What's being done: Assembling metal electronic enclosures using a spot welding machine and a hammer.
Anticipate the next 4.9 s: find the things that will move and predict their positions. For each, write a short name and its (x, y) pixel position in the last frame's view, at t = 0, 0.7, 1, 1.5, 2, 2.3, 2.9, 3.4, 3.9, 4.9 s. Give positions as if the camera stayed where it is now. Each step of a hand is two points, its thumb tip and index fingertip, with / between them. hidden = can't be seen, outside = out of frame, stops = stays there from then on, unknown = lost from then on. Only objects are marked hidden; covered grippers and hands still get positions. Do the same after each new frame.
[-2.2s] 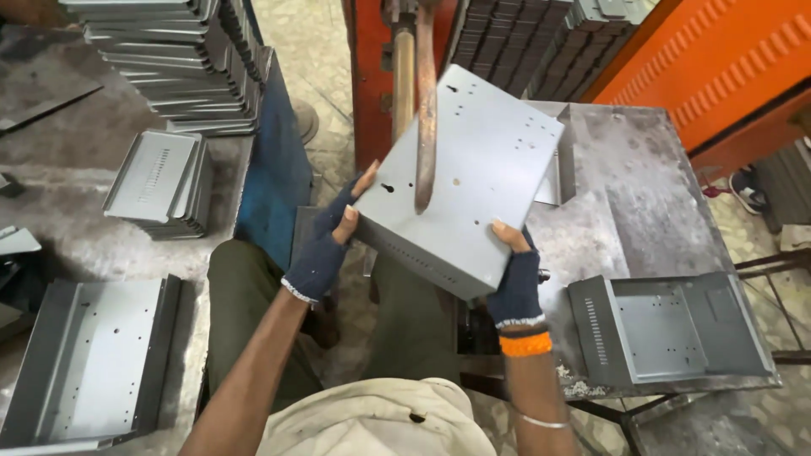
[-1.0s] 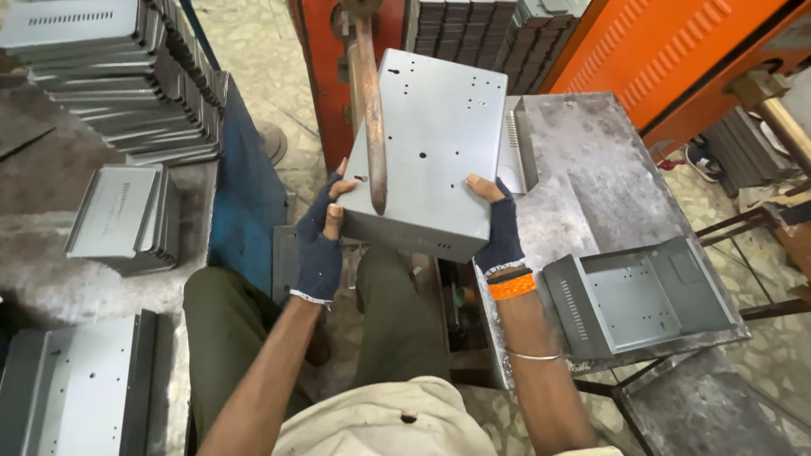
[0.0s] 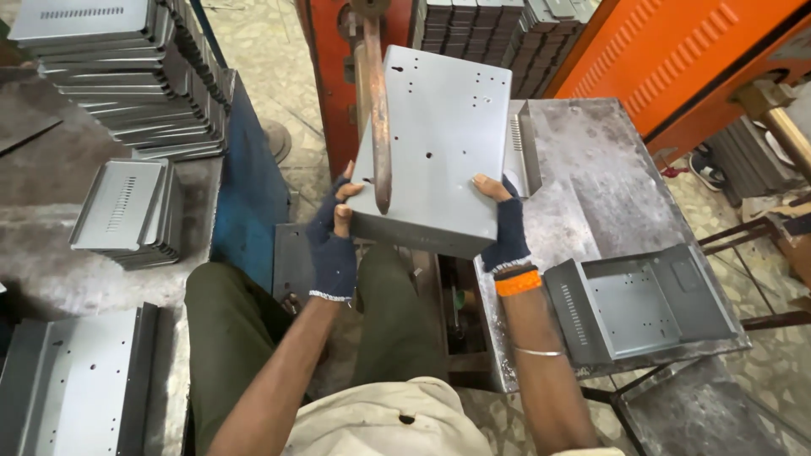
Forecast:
grey metal enclosure: (431, 149) (438, 144) (449, 158) (444, 138) (437, 142) (414, 141) (375, 139) (405, 168) (446, 190) (465, 185)
left hand: (343, 203)/(359, 192) (348, 209)/(365, 201) (356, 217)/(372, 209) (394, 222)/(373, 183) (380, 228)/(330, 176) (349, 224)/(313, 176) (303, 218)/(283, 183) (360, 211)/(315, 186) (381, 210)/(362, 165) (379, 237)/(365, 186)
right hand: (481, 179)/(468, 169) (487, 188)/(475, 175) (491, 201)/(481, 182) (500, 165)/(485, 163) (492, 177)/(475, 171) (470, 184)/(459, 176) (412, 178)/(405, 157) (453, 199)/(457, 183) (415, 165)/(429, 178) (412, 179)/(428, 193)

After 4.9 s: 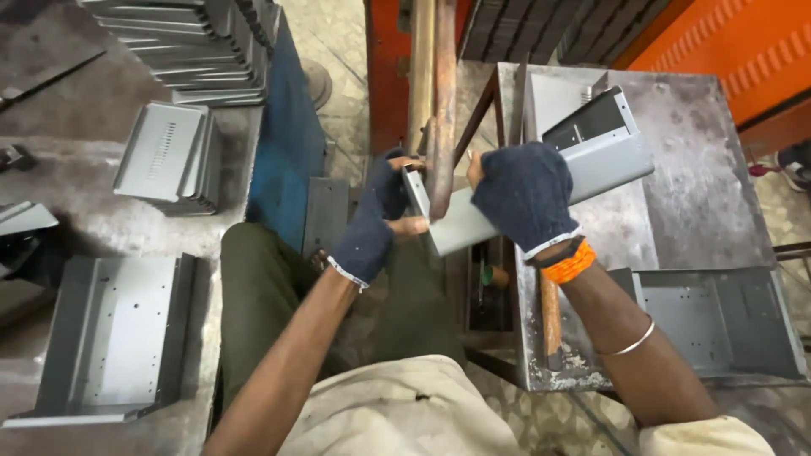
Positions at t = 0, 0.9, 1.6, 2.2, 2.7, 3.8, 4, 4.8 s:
grey metal enclosure: (532, 180) (527, 166) (385, 246) (346, 145) (353, 145) (366, 147) (359, 196) (740, 324)
left hand: (426, 226)/(416, 166) (362, 162)/(421, 154) (400, 197)/(378, 231) (420, 148)/(392, 156) (416, 152)/(394, 153) (424, 144)/(403, 146) (429, 180)/(403, 192) (620, 383)/(620, 354)
right hand: (471, 166)/(487, 183) (483, 157)/(492, 159) (538, 239)/(538, 218) (437, 226)/(466, 172) (446, 222)/(467, 179) (476, 197)/(474, 164) (508, 205)/(492, 175) (780, 378)/(766, 393)

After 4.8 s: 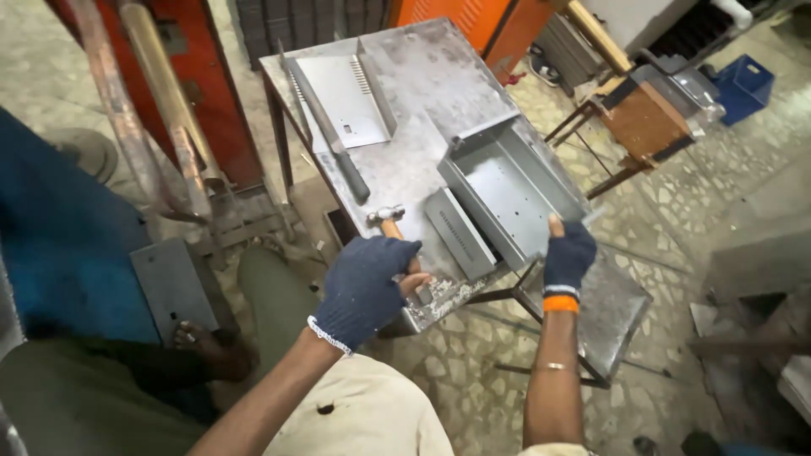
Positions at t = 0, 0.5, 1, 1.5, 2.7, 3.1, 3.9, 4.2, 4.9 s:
grey metal enclosure: (513, 190) (484, 188) stops
grey metal enclosure: outside outside outside outside (118, 65) (231, 140) (217, 166) (216, 160) (170, 93)
small vented metal end panel: outside outside outside outside (112, 327) (124, 263) (171, 239) (159, 236) (119, 163)
left hand: (429, 280)/(419, 257) (223, 254)/(201, 253) outside outside (134, 312)/(170, 299) (185, 272)/(190, 258) (161, 239)/(218, 234) (186, 256)/(195, 228) (220, 227)/(124, 162)
right hand: (554, 214)/(555, 229) (276, 254)/(277, 240) outside outside (234, 161)/(264, 116) (310, 178)/(301, 153) (270, 227)/(273, 204) (270, 223)/(272, 200) (256, 159)/(253, 149)

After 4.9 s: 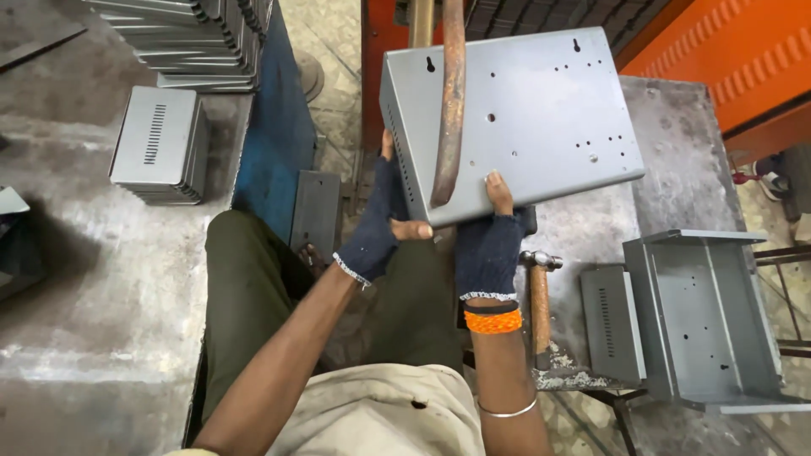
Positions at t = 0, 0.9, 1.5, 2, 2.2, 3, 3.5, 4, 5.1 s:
grey metal enclosure: (509, 124) (506, 130) (495, 159) (520, 151) (512, 152) (516, 127) (510, 111) (485, 115) (454, 103)
small vented metal end panel: (399, 146) (399, 153) (419, 243) (471, 243) (465, 246) (481, 232) (503, 223) (469, 220) (422, 204)
left hand: (436, 234)/(383, 130) (426, 240)/(382, 135) (356, 170)/(358, 127) (401, 187)/(420, 154) (396, 185)/(419, 154) (418, 189)/(423, 147) (436, 214)/(429, 163) (410, 206)/(359, 138) (370, 180)/(344, 129)
right hand: (497, 183)/(492, 168) (491, 192)/(484, 174) (529, 219)/(520, 198) (572, 198)/(550, 183) (566, 199)/(551, 184) (574, 177)/(558, 167) (573, 143)/(555, 141) (547, 148)/(530, 145) (509, 164)/(495, 149)

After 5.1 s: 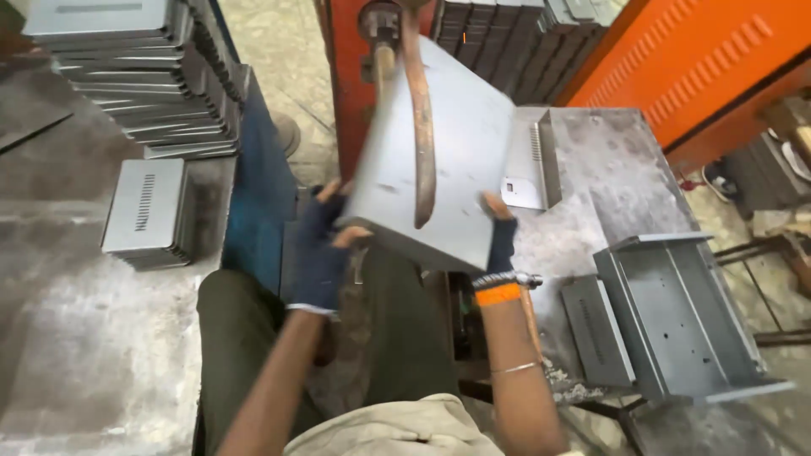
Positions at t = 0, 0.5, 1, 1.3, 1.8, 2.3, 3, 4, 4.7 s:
grey metal enclosure: (433, 158) (444, 213) (415, 253) (418, 263) (396, 221) (417, 231) (420, 227) (433, 271) (494, 217)
small vented metal end panel: (412, 250) (389, 265) (376, 292) (383, 296) (355, 251) (376, 259) (381, 263) (383, 263) (395, 241)
ball-peen hammer with wooden handle: (531, 319) (531, 319) (489, 340) (460, 355) (500, 396) (510, 401) (496, 404) hidden (550, 363)
left hand: (362, 229)/(337, 187) (402, 262)/(385, 226) (374, 274)/(367, 277) (372, 282)/(371, 297) (324, 254)/(363, 241) (344, 269)/(382, 254) (349, 284)/(383, 261) (357, 240)/(358, 226) (408, 261)/(396, 200)
right hand: (488, 208)/(475, 195) (481, 258)/(493, 251) (486, 311)/(489, 301) (457, 321)/(467, 302) (488, 357)/(503, 321) (480, 360)/(496, 337) (474, 375)/(496, 356) (504, 274)/(520, 253) (446, 190)/(465, 213)

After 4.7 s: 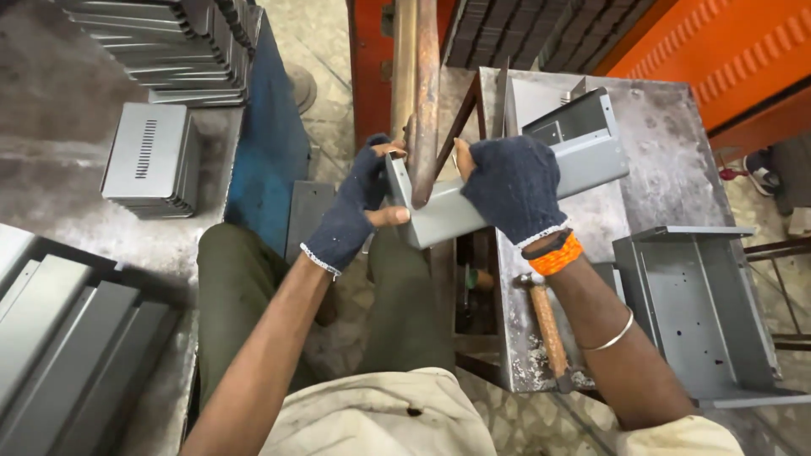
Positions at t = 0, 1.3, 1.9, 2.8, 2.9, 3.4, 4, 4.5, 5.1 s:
grey metal enclosure: (507, 177) (511, 165) (502, 166) (419, 264) (427, 272) (320, 158) (325, 133) (319, 179) (336, 278)
small vented metal end panel: (398, 200) (401, 189) (398, 202) (418, 260) (426, 268) (436, 208) (447, 193) (438, 218) (450, 291)
left hand: (411, 222)/(400, 155) (417, 200)/(405, 143) (335, 151)/(402, 151) (339, 253)/(350, 233) (328, 244)/(353, 228) (395, 161)/(372, 175) (391, 134)/(371, 146) (389, 168)/(371, 186) (395, 241)/(370, 266)
right hand: (456, 145)/(475, 172) (463, 151)/(473, 155) (451, 146)/(468, 160) (514, 261)/(498, 257) (533, 260)/(509, 247) (420, 239)/(445, 170) (419, 221)/(445, 170) (422, 256)/(445, 186) (475, 227)/(457, 264)

